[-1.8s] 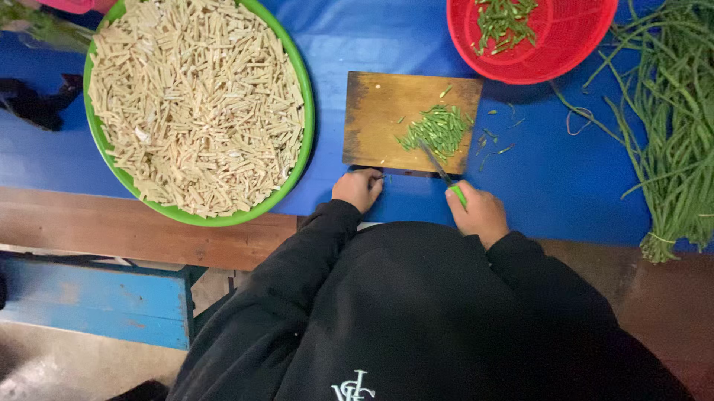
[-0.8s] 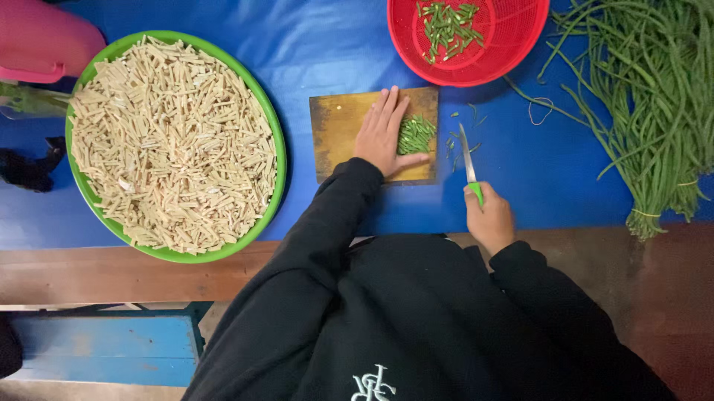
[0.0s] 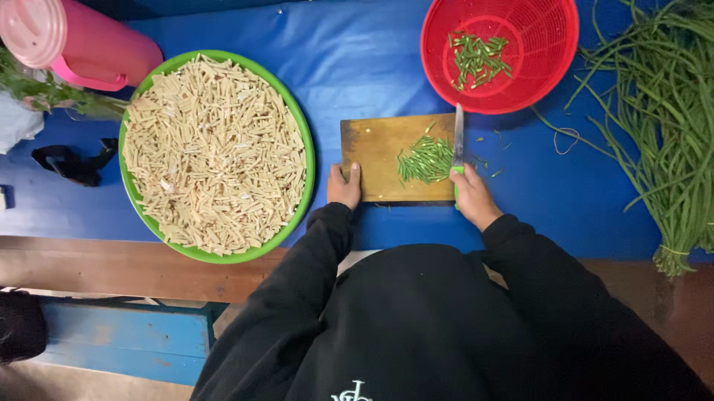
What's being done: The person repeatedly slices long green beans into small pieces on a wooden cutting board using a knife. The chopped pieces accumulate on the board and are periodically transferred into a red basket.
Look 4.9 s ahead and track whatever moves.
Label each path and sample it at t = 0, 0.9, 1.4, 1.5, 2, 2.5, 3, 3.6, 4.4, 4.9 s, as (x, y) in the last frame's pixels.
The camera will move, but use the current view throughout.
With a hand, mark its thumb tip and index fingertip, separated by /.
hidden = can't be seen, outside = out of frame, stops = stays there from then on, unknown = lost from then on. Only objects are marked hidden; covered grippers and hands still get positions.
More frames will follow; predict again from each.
wooden cutting board: (398, 159) (417, 44) (444, 24) (442, 28) (363, 151) (381, 148) (395, 152) (383, 163) stops
green-handled knife: (459, 154) (523, 39) (483, 71) (504, 77) (510, 139) (446, 201) (458, 222) (521, 217) (602, 213) (540, 195)
pile of chopped green beans: (426, 160) (472, 30) (544, 10) (527, 19) (527, 19) hidden hidden hidden hidden hidden
single long green bean: (569, 134) (569, 134) (569, 134) (569, 134) (569, 134) (569, 134) (569, 134) (569, 134) (557, 169) (415, 165)
left hand: (357, 166)/(346, 170) (377, 60)/(358, 49) (443, 40)/(395, 18) (434, 42)/(390, 18) (302, 183)/(309, 151) (334, 177)/(335, 147) (347, 165)/(350, 143) (401, 185)/(398, 159) (516, 164)/(512, 158) (374, 197)/(373, 192)
right hand: (455, 174)/(452, 170) (518, 52)/(511, 60) (487, 97)/(490, 110) (499, 98)/(500, 109) (505, 150)/(502, 162) (451, 217)/(453, 215) (455, 236)/(456, 235) (504, 228)/(502, 229) (580, 230)/(587, 234) (513, 218)/(523, 220)

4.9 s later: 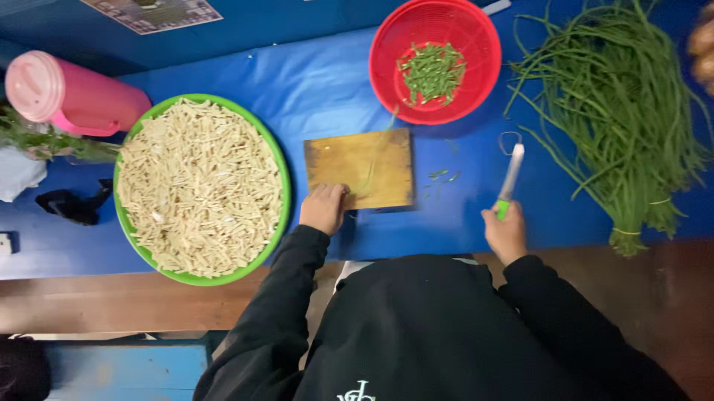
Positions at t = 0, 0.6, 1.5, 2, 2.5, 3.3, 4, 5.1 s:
green-handled knife: (509, 187) (429, 198) (405, 195) (421, 203) (417, 202) (406, 209) stops
single long green bean: (374, 162) (349, 185) (333, 192) (331, 196) (327, 196) (326, 198) (367, 182) (362, 180)
left hand: (345, 196)/(344, 191) (375, 179)/(376, 163) (366, 184)/(364, 183) (370, 185)/(370, 184) (365, 186)/(367, 183) (373, 186)/(369, 184) (368, 185)/(365, 183) (354, 184)/(356, 178)
right hand: (486, 211)/(496, 213) (424, 216)/(431, 223) (409, 216)/(421, 218) (420, 219)/(429, 224) (415, 216)/(424, 220) (412, 225)/(423, 228) (410, 224)/(421, 227) (404, 221)/(418, 226)

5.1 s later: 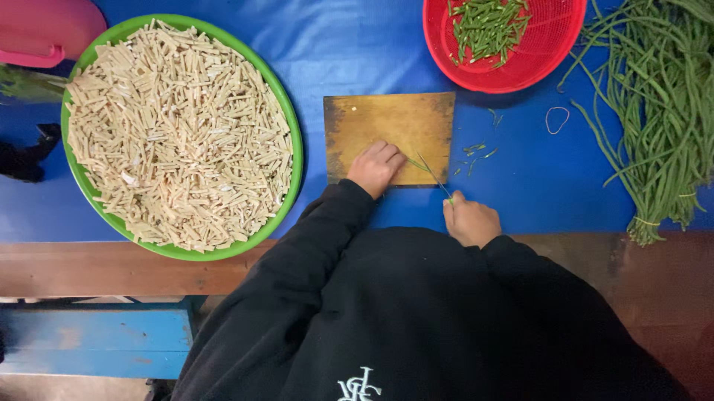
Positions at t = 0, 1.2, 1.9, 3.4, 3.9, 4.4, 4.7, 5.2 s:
green-handled knife: (442, 186) (437, 187) (453, 204) (432, 187) (422, 182) (424, 184) (414, 175) (416, 174)
single long green bean: (408, 160) (404, 161) (407, 162) (402, 161) (393, 154) (393, 159) (389, 154) (391, 153)
left hand: (399, 166)/(402, 159) (400, 163)/(399, 161) (401, 164)/(399, 162) (400, 165)/(398, 162) (388, 160)/(388, 155) (380, 162)/(386, 155) (382, 160)/(387, 152) (388, 159)/(386, 155)
right hand: (446, 204)/(457, 208) (441, 200)/(452, 201) (459, 219)/(473, 223) (437, 203)/(450, 207) (429, 199)/(443, 199) (432, 202)/(445, 206) (422, 195)/(436, 196) (421, 191)/(435, 194)

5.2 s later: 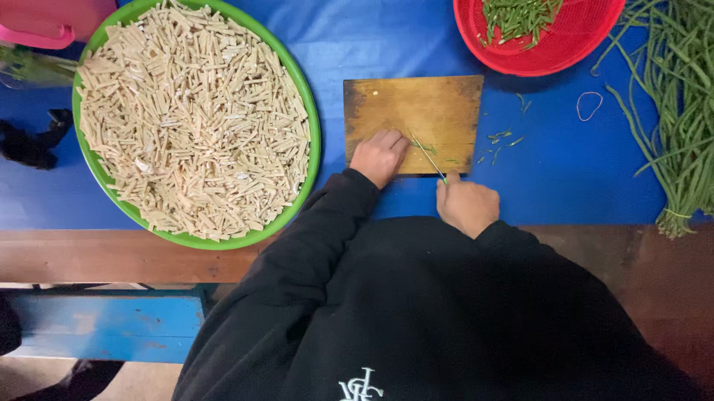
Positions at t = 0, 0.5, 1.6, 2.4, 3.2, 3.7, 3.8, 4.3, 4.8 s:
green-handled knife: (434, 165) (443, 176) (426, 163) (436, 172) (460, 174) (445, 180) (446, 179) (443, 172) (459, 191)
single long green bean: (409, 143) (412, 144) (404, 138) (402, 134) (379, 168) (407, 148) stops
left hand: (407, 149)/(405, 145) (409, 147)/(403, 147) (407, 151)/(406, 145) (404, 153)/(399, 153) (390, 146)/(389, 143) (395, 154)/(398, 148) (398, 154)/(400, 147) (409, 154)/(404, 154) (408, 154)/(403, 156)
right hand: (440, 183)/(454, 185) (450, 193)/(463, 196) (432, 182)/(446, 184) (444, 191)/(457, 190) (456, 189)/(462, 195) (451, 192)/(464, 196) (451, 193)/(464, 196) (449, 187)/(462, 191) (465, 207)/(480, 212)

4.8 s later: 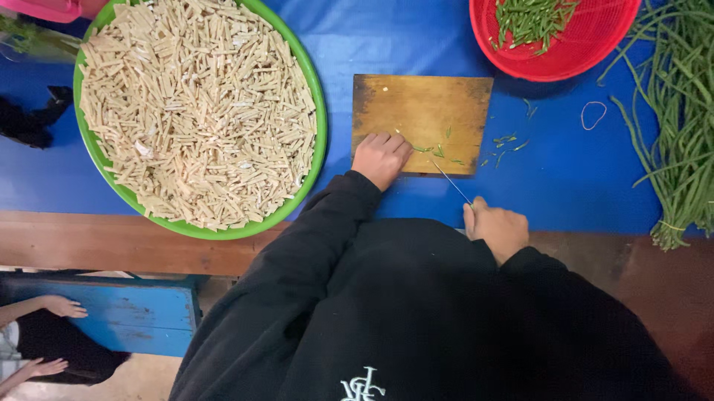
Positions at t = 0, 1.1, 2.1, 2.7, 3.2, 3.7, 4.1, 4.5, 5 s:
green-handled knife: (459, 190) (446, 178) (431, 166) (437, 171) (442, 180) (440, 172) (448, 166) (443, 171) (440, 166)
single long green bean: (413, 148) (413, 148) (400, 146) (399, 146) (397, 148) (367, 179) (399, 142) (379, 140) (379, 143)
left hand: (410, 151)/(405, 152) (410, 155)/(405, 153) (389, 153)/(394, 145) (388, 154)/(394, 145) (390, 151)/(392, 146) (377, 155)/(381, 145) (408, 149)/(412, 144) (396, 149)/(401, 142) (410, 146)/(403, 148)
right hand: (464, 207)/(478, 212) (454, 197)/(468, 203) (438, 184)/(453, 187) (445, 187)/(459, 192) (450, 196)/(465, 200) (441, 186)/(452, 194) (451, 185)/(461, 190) stops

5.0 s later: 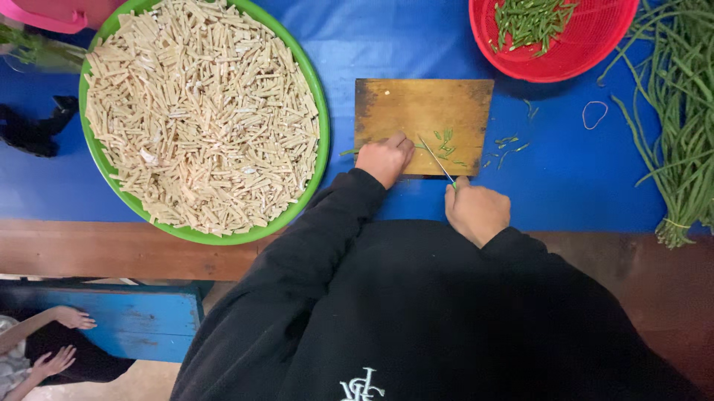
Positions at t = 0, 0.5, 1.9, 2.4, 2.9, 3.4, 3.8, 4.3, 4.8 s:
green-handled knife: (443, 168) (460, 192) (437, 169) (437, 169) (443, 173) (448, 182) (444, 176) (436, 174) (429, 179)
left hand: (413, 149)/(405, 151) (412, 150)/(405, 151) (401, 151)/(398, 149) (400, 150)/(396, 151) (399, 153)/(397, 152) (399, 151)/(396, 151) (391, 155)/(395, 149) (387, 152)/(393, 147) (373, 153)/(376, 145)
right hand: (449, 187)/(462, 192) (466, 210)/(479, 214) (446, 188)/(461, 191) (445, 185)/(459, 190) (452, 190)/(467, 195) (457, 198)/(472, 202) (452, 193)/(467, 196) (446, 190)/(461, 193) (438, 190)/(451, 196)

